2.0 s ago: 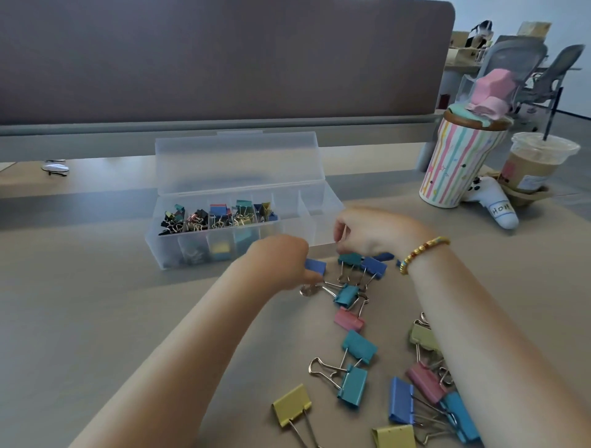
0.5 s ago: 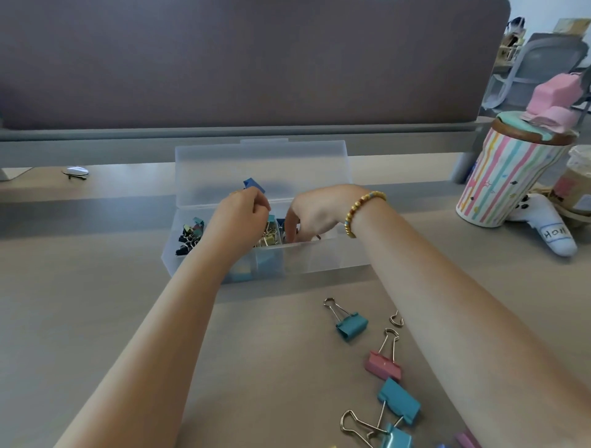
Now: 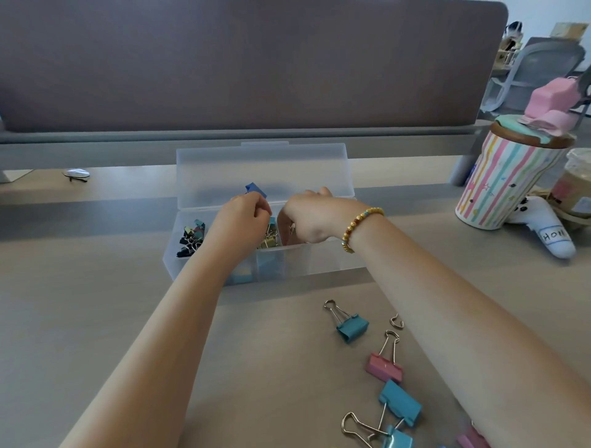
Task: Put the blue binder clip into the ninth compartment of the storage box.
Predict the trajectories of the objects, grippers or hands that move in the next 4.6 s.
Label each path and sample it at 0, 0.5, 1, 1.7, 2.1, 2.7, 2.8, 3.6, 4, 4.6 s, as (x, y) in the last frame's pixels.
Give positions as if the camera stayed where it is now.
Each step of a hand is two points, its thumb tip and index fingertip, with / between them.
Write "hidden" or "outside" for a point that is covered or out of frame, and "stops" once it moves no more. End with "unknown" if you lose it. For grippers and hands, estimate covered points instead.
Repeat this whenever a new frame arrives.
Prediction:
blue binder clip: (255, 190) (255, 191) (254, 192) (257, 193) (257, 193) (257, 193) (256, 193) (264, 198) (264, 195) (299, 202)
teal binder clip: hidden hidden (303, 220) (287, 229) (295, 215) (298, 230) (296, 233) hidden hidden hidden
left hand: (257, 206)/(267, 210) (257, 207)/(267, 212) (256, 208)/(268, 213) (255, 209)/(268, 214) (256, 208)/(269, 215) (257, 209)/(268, 214) (257, 208)/(269, 214) (285, 218)/(276, 221) (266, 206)/(275, 217) (257, 210)/(278, 202)
right hand: (299, 225)/(283, 228) (296, 227)/(280, 228) (305, 207)/(298, 192) (283, 212)/(290, 215) (291, 210)/(284, 211) (288, 217)/(289, 221) (279, 216)/(284, 221) (304, 217)/(287, 226) (318, 206)/(294, 215) (302, 201)/(299, 206)

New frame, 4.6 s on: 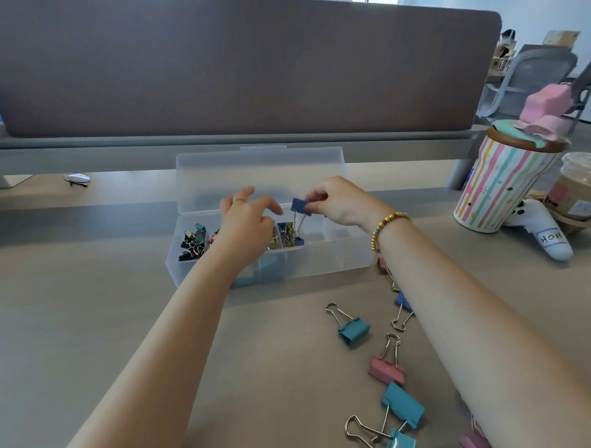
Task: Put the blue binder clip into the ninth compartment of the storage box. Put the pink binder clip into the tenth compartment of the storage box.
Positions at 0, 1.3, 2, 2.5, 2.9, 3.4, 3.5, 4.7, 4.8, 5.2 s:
blue binder clip: (300, 206) (289, 221) stops
teal binder clip: (354, 331) (354, 331) (343, 317) (329, 248) (298, 236) hidden hidden hidden hidden hidden
yellow binder clip: hidden outside (285, 354) (286, 266) (263, 208) (271, 210) (284, 217) (316, 234) stops
left hand: (258, 214)/(279, 206) (334, 348)/(309, 297) (307, 382)/(290, 331) (290, 272)/(283, 276) (269, 209)/(261, 204) (282, 212)/(269, 203) (294, 219)/(280, 209) (303, 224)/(305, 212) (329, 227)/(329, 227) (414, 364)/(373, 345)
right hand: (303, 204)/(300, 210) (338, 283)/(335, 286) (341, 320)/(352, 322) (326, 248)/(329, 251) (291, 221)/(310, 239) (310, 195)/(319, 227) (305, 189)/(307, 213) (335, 215)/(315, 218) (355, 203)/(334, 208) (412, 309)/(405, 286)

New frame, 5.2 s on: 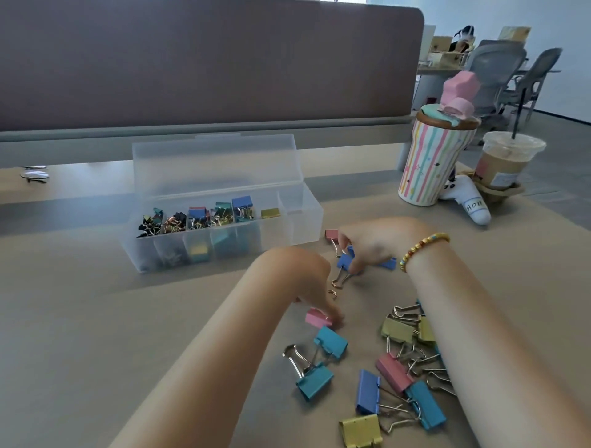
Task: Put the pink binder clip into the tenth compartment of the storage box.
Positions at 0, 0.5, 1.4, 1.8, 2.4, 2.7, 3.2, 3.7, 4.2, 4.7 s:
blue binder clip: (346, 261) (337, 264) (335, 269) (335, 270) (272, 202) (274, 215) hidden hidden hidden hidden
pink binder clip: (319, 319) (289, 280) (250, 181) (251, 178) (246, 195) (244, 194) (257, 192) (267, 197) (262, 197) (276, 210)
left hand: (346, 312)/(313, 300) (304, 264)/(292, 268) (249, 174)/(257, 180) (245, 172)/(258, 177) (234, 164)/(244, 169) (231, 164)/(242, 170) (239, 167)/(247, 171) (235, 169)/(242, 170) (241, 179)/(252, 182) (245, 179)/(256, 183)
right hand: (349, 270)/(347, 252) (339, 265)/(340, 259) (317, 262)/(321, 241) (310, 259)/(310, 255) (272, 183)/(274, 191) (273, 202)/(272, 207) (265, 174)/(256, 183) (264, 190)/(272, 190) (282, 192)/(278, 193) (274, 209)/(271, 201)

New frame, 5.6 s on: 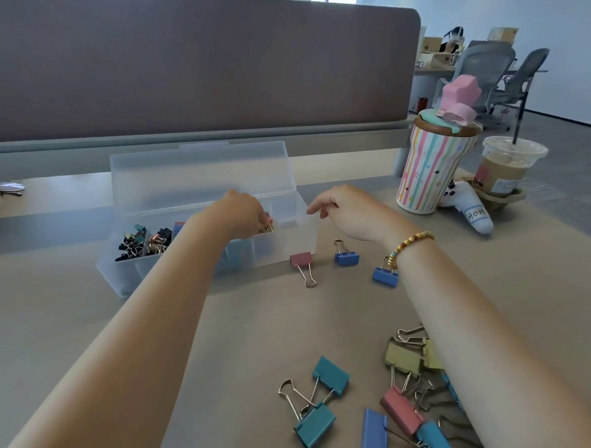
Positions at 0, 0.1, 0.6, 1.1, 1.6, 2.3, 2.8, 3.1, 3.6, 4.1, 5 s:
pink binder clip: (301, 260) (301, 260) (314, 264) (287, 217) (221, 181) (248, 184) (253, 219) (246, 217) stops
blue binder clip: (346, 259) (346, 259) (350, 262) (345, 249) (266, 229) hidden hidden hidden hidden hidden hidden
blue binder clip: (385, 276) (385, 276) (385, 276) (385, 276) (385, 276) (385, 276) (385, 276) (385, 276) (385, 276) (372, 283) (318, 293)
teal binder clip: (331, 375) (331, 375) (331, 375) (331, 375) (331, 375) (331, 375) (331, 375) (331, 375) (331, 375) (340, 356) (292, 288)
left hand: (268, 216)/(266, 222) (269, 208)/(271, 208) (305, 260)/(298, 254) (289, 222)/(278, 241) (222, 184)/(226, 190) (240, 187)/(251, 187) (219, 193)/(231, 192) (221, 191)/(231, 190) (358, 271)/(349, 258) (343, 355)/(328, 313) (288, 294)/(277, 281)
right hand: (333, 202)/(306, 209) (340, 205)/(315, 212) (341, 255)/(351, 258) (316, 241)/(324, 240) (264, 203)/(261, 210) (246, 183)/(251, 192) (246, 207)/(256, 210) (259, 199)/(255, 204) (377, 246)/(372, 239) (359, 291)/(360, 271) (324, 300)/(319, 283)

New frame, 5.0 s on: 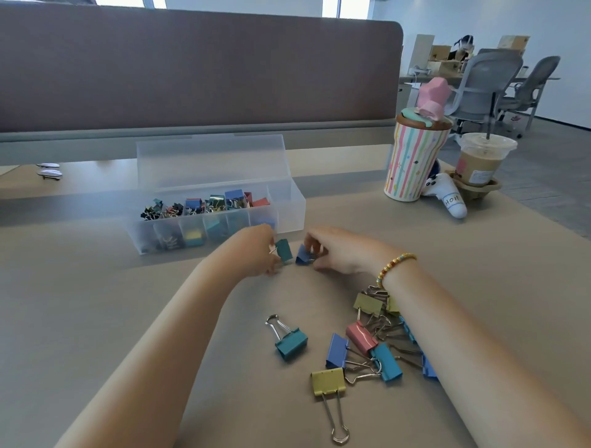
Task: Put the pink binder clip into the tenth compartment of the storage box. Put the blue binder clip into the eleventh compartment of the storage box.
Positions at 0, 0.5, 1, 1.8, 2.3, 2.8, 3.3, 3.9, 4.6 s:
blue binder clip: (304, 255) (279, 247) (259, 187) (259, 197) (259, 197) (259, 197) (259, 197) (259, 197) hidden
teal binder clip: (283, 250) (252, 177) (232, 174) (260, 181) hidden hidden hidden hidden hidden
teal binder clip: (291, 344) (291, 344) (291, 344) (291, 344) (291, 344) (285, 312) (279, 286) (273, 258) (240, 178)
yellow binder clip: (328, 381) (328, 381) (328, 381) (328, 381) (328, 381) (328, 359) (291, 301) (280, 282) (257, 185)
blue binder clip: (337, 351) (337, 351) (337, 351) (337, 351) (337, 351) (337, 351) (336, 299) stops
left hand: (279, 257)/(271, 248) (242, 179)/(247, 182) (220, 174)/(226, 176) (222, 172)/(226, 173) (291, 272)/(286, 248) (347, 369)/(330, 286) (272, 304)/(295, 266) (261, 262)/(254, 264) (222, 173)/(229, 177)
right hand: (310, 263)/(307, 250) (295, 252)/(296, 254) (265, 177)/(265, 185) (262, 181)/(265, 180) (291, 196)/(282, 200) (326, 275)/(324, 254) (317, 328)/(304, 273) (275, 289)/(285, 270) (266, 172)/(263, 177)

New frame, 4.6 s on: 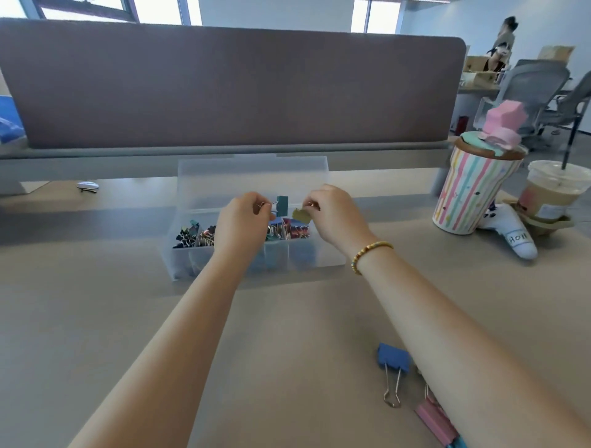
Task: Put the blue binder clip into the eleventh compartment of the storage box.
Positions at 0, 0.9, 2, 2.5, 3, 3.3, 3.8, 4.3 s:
teal binder clip: (282, 206) (294, 217) (283, 214) (284, 216) (301, 225) (303, 230) hidden hidden
yellow binder clip: (301, 216) (304, 223) (298, 226) (294, 227) stops
left hand: (264, 200)/(270, 204) (283, 203)/(287, 203) (265, 198)/(272, 198) (267, 198)/(275, 200) (279, 201)/(291, 207) (301, 216)/(297, 211) (338, 233)/(345, 233) (424, 388)/(385, 318)
right hand: (310, 200)/(305, 204) (323, 214)/(308, 216) (303, 225)/(307, 220) (300, 225)/(305, 220) (317, 199)/(310, 203) (326, 192)/(317, 196) (366, 219)/(352, 226) (447, 346)/(441, 311)

